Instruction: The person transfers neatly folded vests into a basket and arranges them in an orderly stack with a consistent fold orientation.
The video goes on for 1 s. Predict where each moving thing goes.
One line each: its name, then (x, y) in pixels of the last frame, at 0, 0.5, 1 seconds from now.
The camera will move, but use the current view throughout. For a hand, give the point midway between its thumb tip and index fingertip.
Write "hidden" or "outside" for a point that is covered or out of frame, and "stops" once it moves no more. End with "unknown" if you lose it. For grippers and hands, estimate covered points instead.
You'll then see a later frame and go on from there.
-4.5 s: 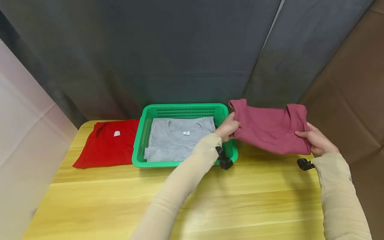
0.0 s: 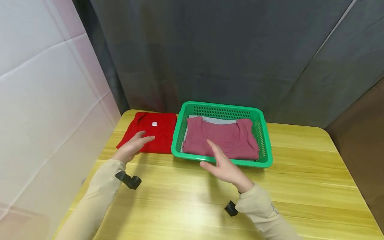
left hand: (143, 135) (128, 135) (127, 132)
right hand: (196, 150) (153, 172) (152, 160)

